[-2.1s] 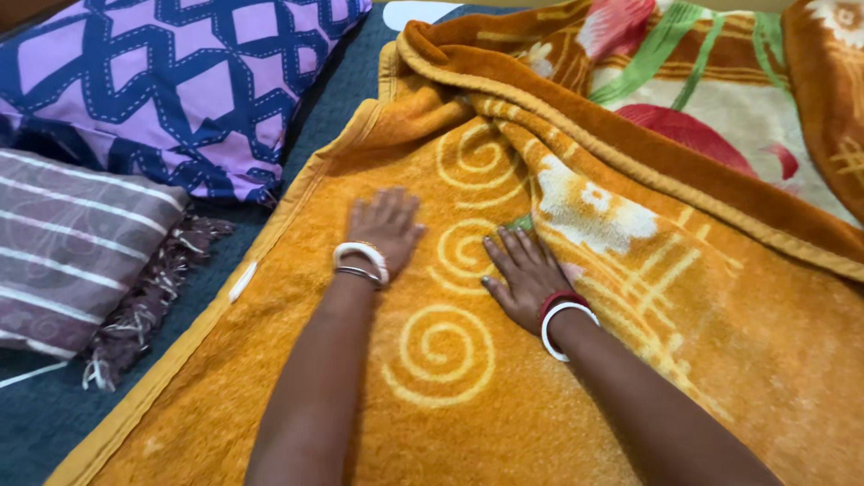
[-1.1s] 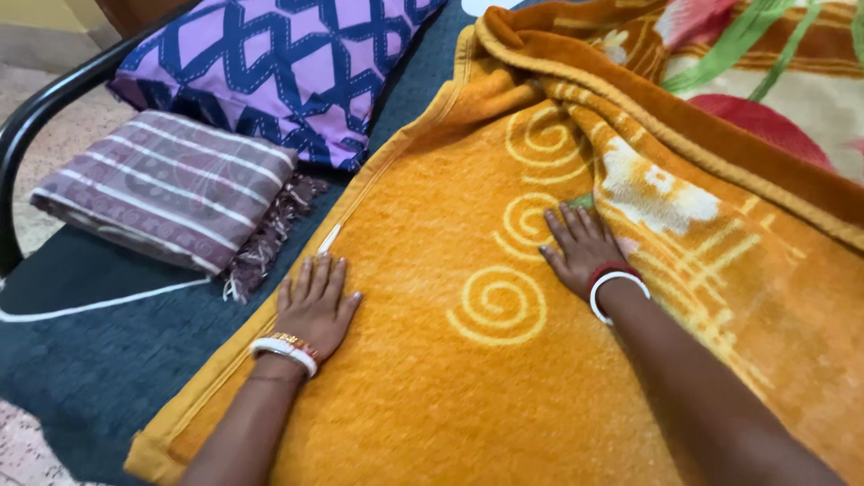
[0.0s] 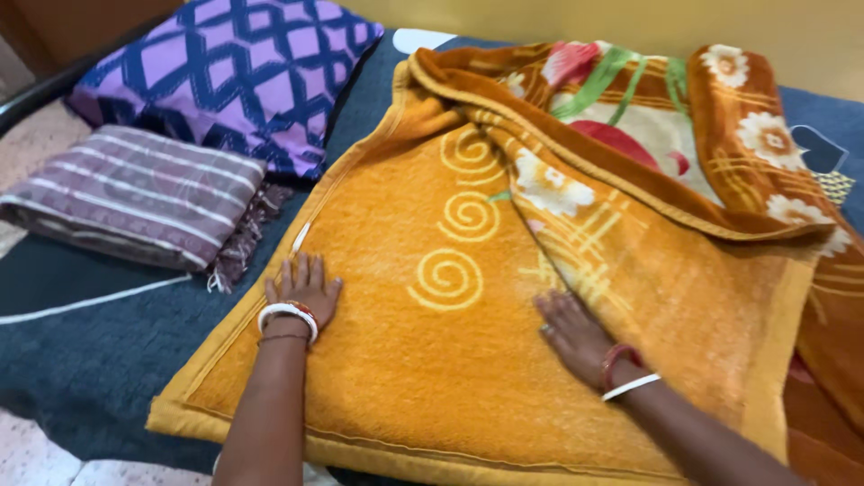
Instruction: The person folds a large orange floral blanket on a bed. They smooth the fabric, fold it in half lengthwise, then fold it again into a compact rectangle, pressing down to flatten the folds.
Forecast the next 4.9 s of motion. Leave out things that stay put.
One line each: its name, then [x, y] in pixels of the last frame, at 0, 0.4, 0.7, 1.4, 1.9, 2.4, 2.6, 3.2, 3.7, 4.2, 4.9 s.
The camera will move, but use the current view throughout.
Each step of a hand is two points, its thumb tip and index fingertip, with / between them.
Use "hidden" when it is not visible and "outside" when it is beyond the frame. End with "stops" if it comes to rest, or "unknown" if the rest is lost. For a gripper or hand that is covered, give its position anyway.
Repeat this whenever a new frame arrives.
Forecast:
orange floral blanket: [540, 243] [540, 243] [540, 243] [540, 243] [540, 243] [540, 243] [540, 243] [540, 243] [540, 243] [522, 270] [544, 262]
left hand: [343, 280]/[322, 253] [484, 336]/[468, 309] [457, 355]/[439, 322] [524, 391]/[509, 357] [295, 361]/[279, 330] [483, 366]/[464, 333] [486, 367]/[468, 332] [484, 357]/[463, 320] [517, 315]/[496, 285] stops
right hand: [534, 330]/[528, 296] [468, 406]/[460, 367] [581, 410]/[583, 368] [620, 398]/[612, 367] [579, 406]/[572, 365] [509, 405]/[497, 370] [590, 348]/[584, 321] [698, 359]/[699, 328] [759, 297]/[771, 262] [783, 264]/[779, 242] [606, 327]/[596, 297]

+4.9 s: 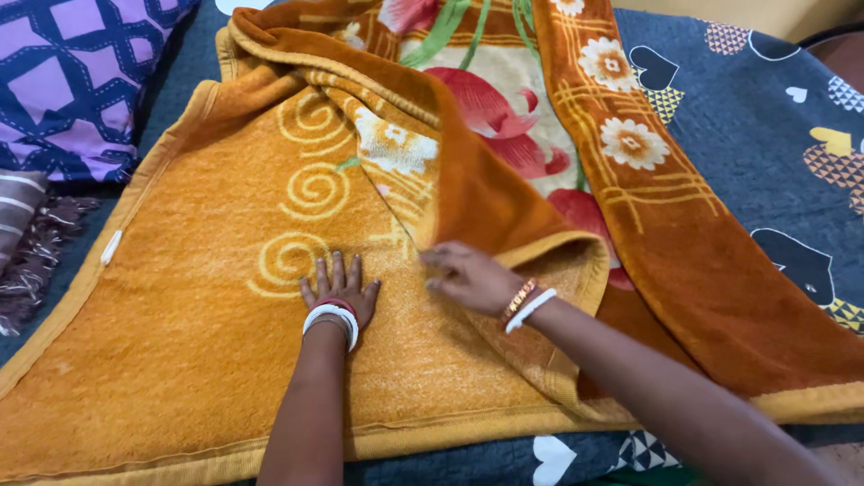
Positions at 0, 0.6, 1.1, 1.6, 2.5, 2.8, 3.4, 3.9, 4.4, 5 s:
orange floral blanket: [412, 223] [411, 217] [414, 206] [442, 206] [441, 219] [427, 231] [423, 230] [428, 217] stops
left hand: [377, 282]/[355, 255] [385, 269]/[367, 261] [286, 225]/[277, 227] [17, 399]/outside outside [233, 418]/[224, 359] [210, 439]/[192, 422] [488, 337]/[473, 303] [277, 332]/[260, 301] [438, 324]/[413, 292]
right hand: [436, 281]/[430, 253] [531, 298]/[538, 261] [552, 276]/[579, 238] [423, 342]/[426, 305] [363, 428]/[348, 366] [330, 428]/[304, 384] [321, 454]/[308, 428] [511, 317]/[515, 285] [507, 319]/[514, 285] [503, 319]/[510, 284]

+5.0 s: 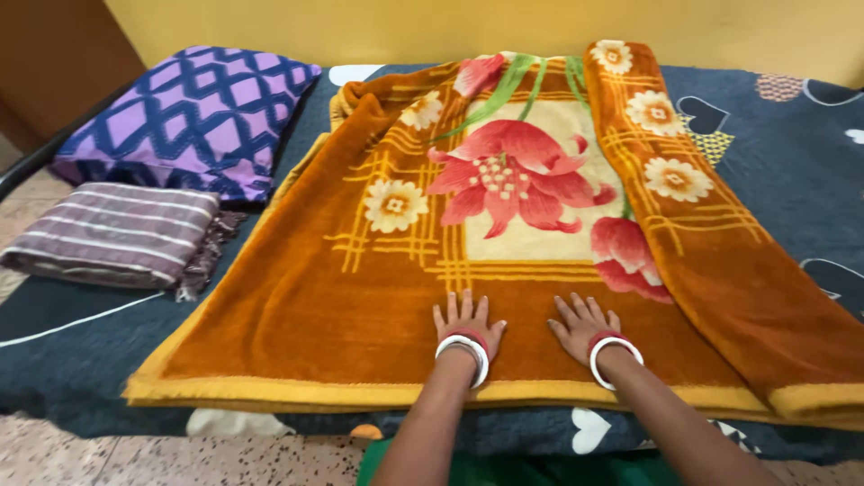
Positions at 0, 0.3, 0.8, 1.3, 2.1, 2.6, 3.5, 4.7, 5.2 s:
orange floral blanket: [486, 236] [486, 236] [486, 236] [489, 235] [475, 222] [432, 226] [413, 232] [420, 227] [420, 227]
left hand: [494, 319]/[474, 294] [497, 323]/[481, 296] [553, 321]/[533, 293] [739, 350]/[705, 310] [676, 325]/[669, 318] [536, 275]/[554, 287] [572, 301]/[558, 285] [609, 332]/[574, 299] [581, 317]/[550, 285]
right hand: [552, 324]/[559, 296] [550, 326]/[558, 299] [684, 307]/[691, 282] [808, 330]/[831, 316] [775, 278]/[775, 258] [588, 318]/[591, 303] [645, 319]/[652, 292] [638, 353]/[640, 321] [642, 323]/[650, 297]

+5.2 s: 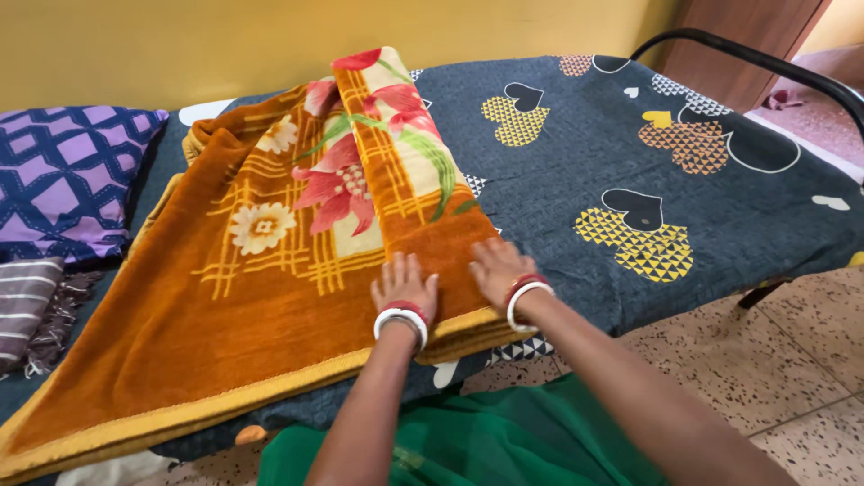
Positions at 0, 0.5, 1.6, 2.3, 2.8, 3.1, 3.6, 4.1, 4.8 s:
left hand: [434, 279]/[407, 260] [441, 292]/[407, 277] [422, 229]/[405, 206] [400, 173]/[388, 158] [390, 228]/[381, 215] [397, 221]/[387, 208] [400, 187]/[387, 173] [388, 156]/[368, 150] [398, 161]/[381, 151]
right hand: [477, 269]/[484, 248] [497, 281]/[495, 267] [460, 225]/[466, 202] [435, 177]/[431, 158] [404, 252]/[389, 237] [409, 248]/[400, 233] [428, 180]/[425, 163] [408, 156]/[405, 142] [424, 149]/[421, 133]

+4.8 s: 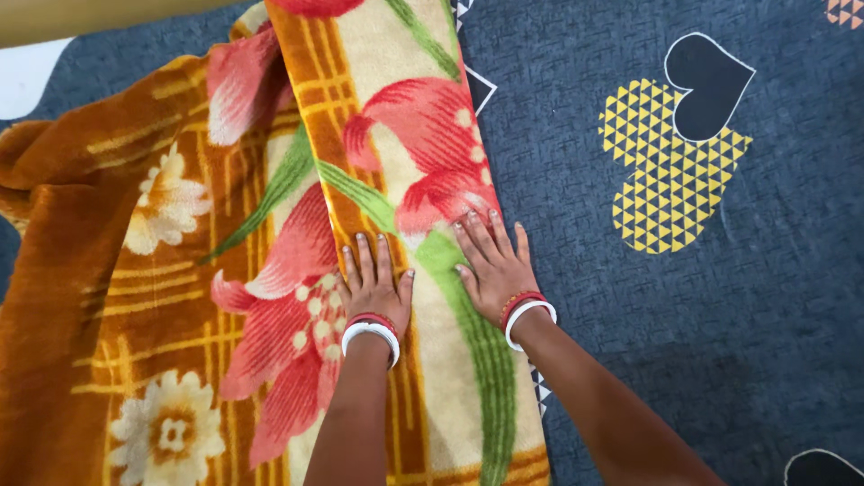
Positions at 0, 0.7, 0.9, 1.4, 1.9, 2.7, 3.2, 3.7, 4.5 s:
orange floral blanket: [277, 297] [277, 297] [277, 297] [283, 239] [283, 231] [261, 305] stops
left hand: [410, 272]/[378, 236] [399, 268]/[378, 233] [394, 266]/[372, 231] [333, 144]/[314, 145] [366, 100]/[346, 77] [401, 240]/[380, 200] [410, 346]/[379, 307] [395, 387]/[360, 354] [395, 396]/[359, 362]
right hand: [461, 269]/[460, 225] [418, 377]/[397, 333] [403, 414]/[379, 372] [448, 162]/[474, 114] [452, 105]/[471, 87] [448, 224]/[471, 175] [470, 351]/[485, 300] [490, 336]/[498, 289] [436, 372]/[437, 315]

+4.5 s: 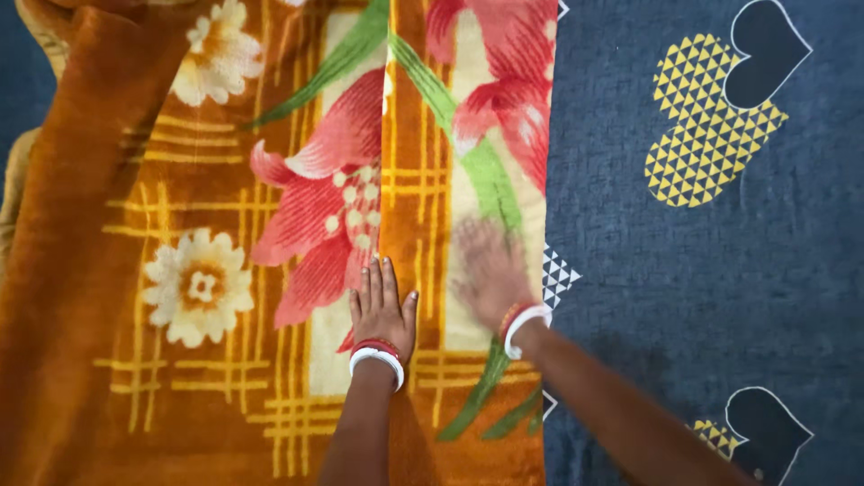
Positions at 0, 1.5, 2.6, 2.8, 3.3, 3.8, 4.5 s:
orange floral blanket: [290, 243] [288, 233] [359, 327] [360, 319] [378, 288] [388, 272] [410, 209]
left hand: [412, 296]/[382, 262] [480, 318]/[418, 279] [539, 461]/[550, 421] [503, 464]/[502, 414] [568, 434]/[494, 373] [510, 388]/[482, 372] [156, 334]/[158, 292]
right hand: [457, 279]/[467, 228] [502, 178]/[514, 160] [708, 319]/[723, 289] [673, 354]/[692, 329] [675, 274]/[688, 252] [641, 198]/[632, 197] [818, 37]/[777, 23]

